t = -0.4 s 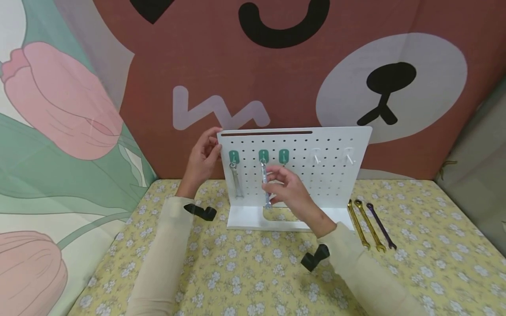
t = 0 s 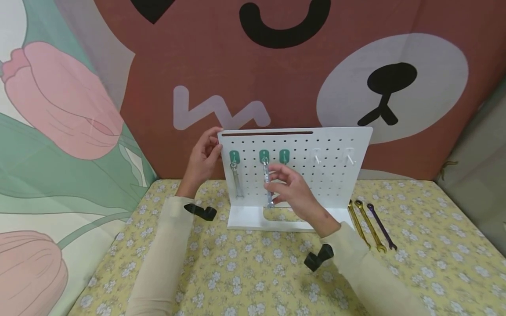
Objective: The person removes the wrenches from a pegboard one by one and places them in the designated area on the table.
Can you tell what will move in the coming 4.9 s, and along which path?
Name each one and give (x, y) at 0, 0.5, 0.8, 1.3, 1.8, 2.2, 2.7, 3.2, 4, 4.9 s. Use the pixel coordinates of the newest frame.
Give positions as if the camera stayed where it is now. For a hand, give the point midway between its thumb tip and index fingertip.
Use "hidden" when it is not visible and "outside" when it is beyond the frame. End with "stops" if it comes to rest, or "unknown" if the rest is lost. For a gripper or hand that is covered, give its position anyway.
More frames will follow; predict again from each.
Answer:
small silver wrench: (268, 184) (281, 189) (294, 194) (307, 202) (320, 205) (338, 210) (361, 214) (379, 215) (394, 224) (396, 227)
right hand: (268, 177) (281, 180) (292, 187) (306, 196) (319, 201) (337, 205) (360, 206) (376, 207) (390, 218) (394, 221)

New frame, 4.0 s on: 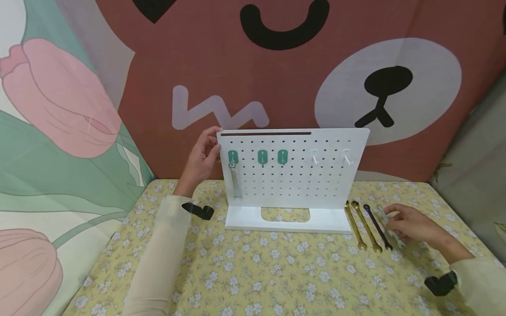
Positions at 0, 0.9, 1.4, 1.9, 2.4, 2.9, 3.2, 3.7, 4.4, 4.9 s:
right hand: (386, 218) (389, 221) (390, 221) (391, 222) (361, 210) (317, 204) (295, 201) (264, 194) (243, 189) (237, 190)

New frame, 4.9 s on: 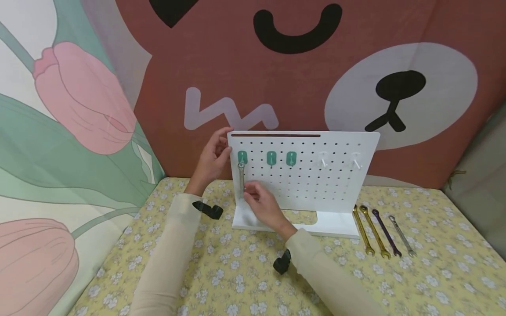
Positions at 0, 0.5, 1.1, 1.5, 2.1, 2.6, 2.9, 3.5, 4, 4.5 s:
large silver wrench: (241, 182) (239, 190) (239, 197) (241, 195) (249, 191) (280, 205) (309, 219) (371, 220) (390, 221) (403, 221)
right hand: (245, 190) (238, 195) (240, 189) (240, 186) (248, 181) (280, 198) (309, 209) (372, 208) (392, 209) (402, 211)

